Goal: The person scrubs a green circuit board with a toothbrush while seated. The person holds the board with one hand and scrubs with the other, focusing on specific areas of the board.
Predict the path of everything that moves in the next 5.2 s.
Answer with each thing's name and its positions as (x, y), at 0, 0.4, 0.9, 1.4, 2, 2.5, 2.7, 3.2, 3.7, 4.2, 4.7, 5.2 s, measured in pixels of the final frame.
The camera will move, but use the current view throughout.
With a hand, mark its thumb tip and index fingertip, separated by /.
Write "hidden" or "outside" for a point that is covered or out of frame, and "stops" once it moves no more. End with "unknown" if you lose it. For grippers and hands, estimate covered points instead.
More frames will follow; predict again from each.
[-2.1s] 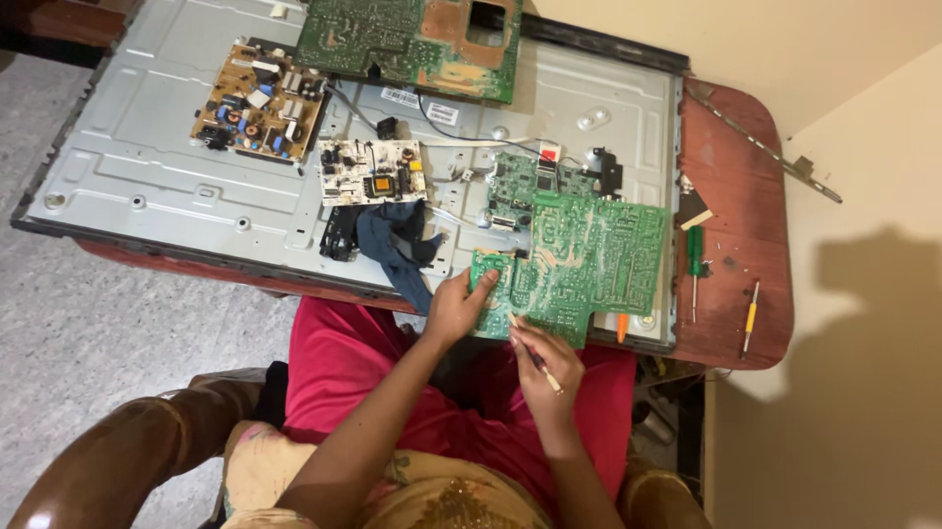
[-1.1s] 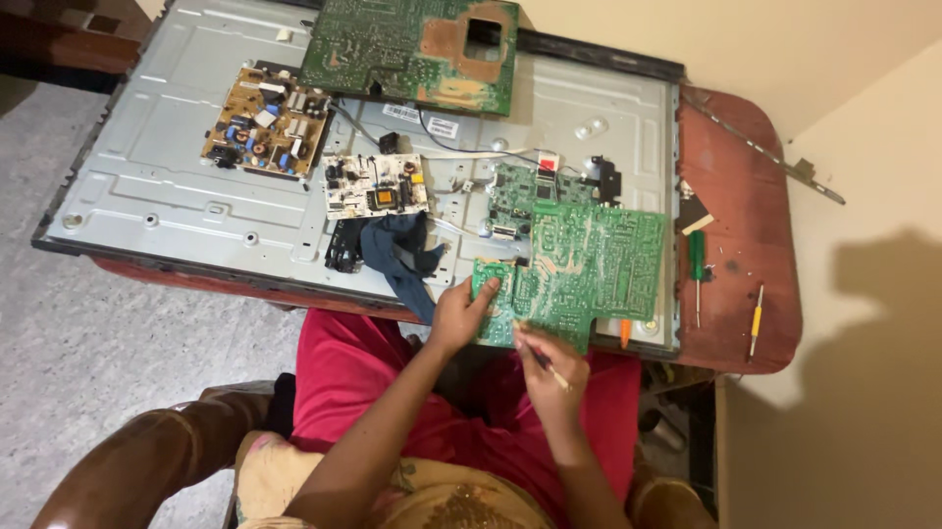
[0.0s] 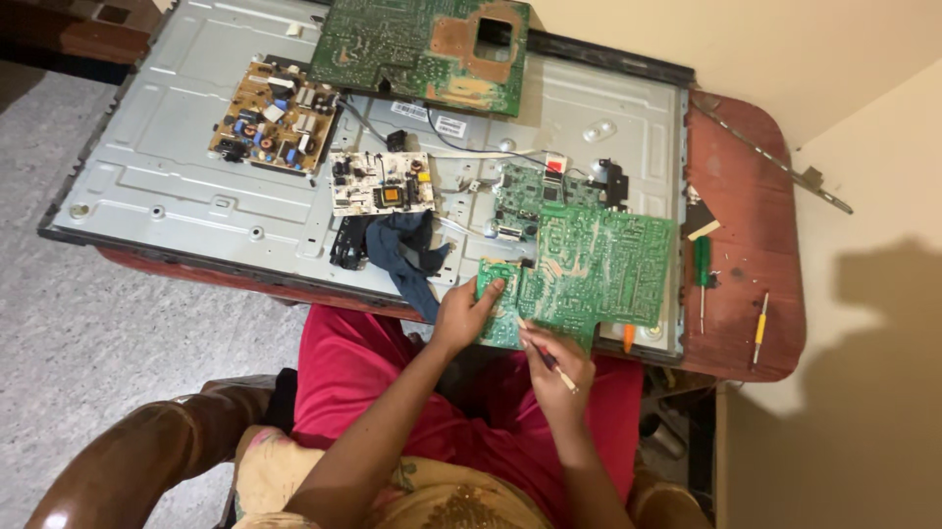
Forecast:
small thin-handled brush: (549, 359) (549, 361) (552, 370) (549, 369) (549, 363) (550, 368) (548, 354) (544, 349) (546, 355) (562, 358) (537, 380) (528, 368)
right hand: (526, 341)/(527, 331) (522, 344)/(524, 335) (526, 349)/(531, 340) (522, 344)/(525, 334) (522, 341)/(526, 331) (524, 348)/(529, 341) (521, 334)/(524, 327) (521, 331)/(522, 323) (521, 341)/(521, 333) (534, 335)/(535, 328) (521, 355)/(515, 342) (513, 346)/(508, 336)

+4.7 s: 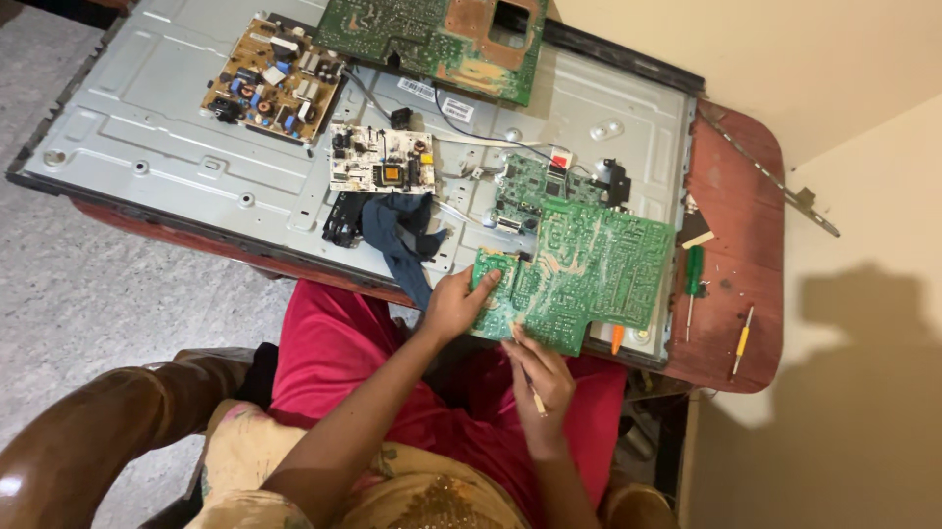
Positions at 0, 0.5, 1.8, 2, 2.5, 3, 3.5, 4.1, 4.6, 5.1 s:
small thin-handled brush: (530, 376) (522, 364) (523, 357) (523, 361) (524, 372) (524, 376) (572, 321) (569, 321) (559, 306) (564, 306)
right hand: (515, 350)/(511, 336) (507, 340)/(504, 330) (512, 333)/(507, 321) (510, 339)/(505, 327) (512, 350)/(508, 335) (513, 358)/(507, 342) (556, 309)/(561, 300) (603, 366)/(571, 306) (570, 329)/(556, 290) (573, 331)/(563, 297)

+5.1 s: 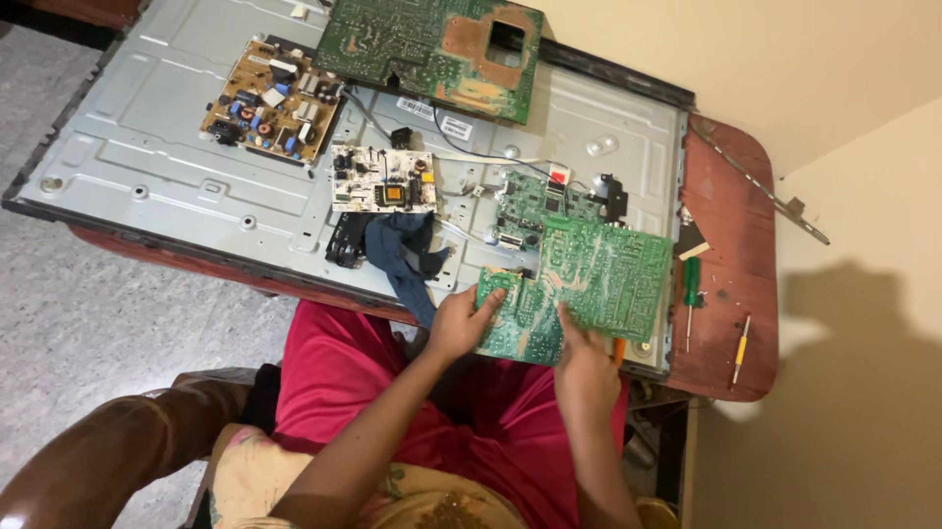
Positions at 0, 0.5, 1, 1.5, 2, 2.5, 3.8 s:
small thin-handled brush: (567, 322) (566, 328) (562, 341) (558, 343) (560, 346) stops
right hand: (576, 346)/(565, 312) (577, 352)/(565, 320) (569, 363)/(555, 333) stops

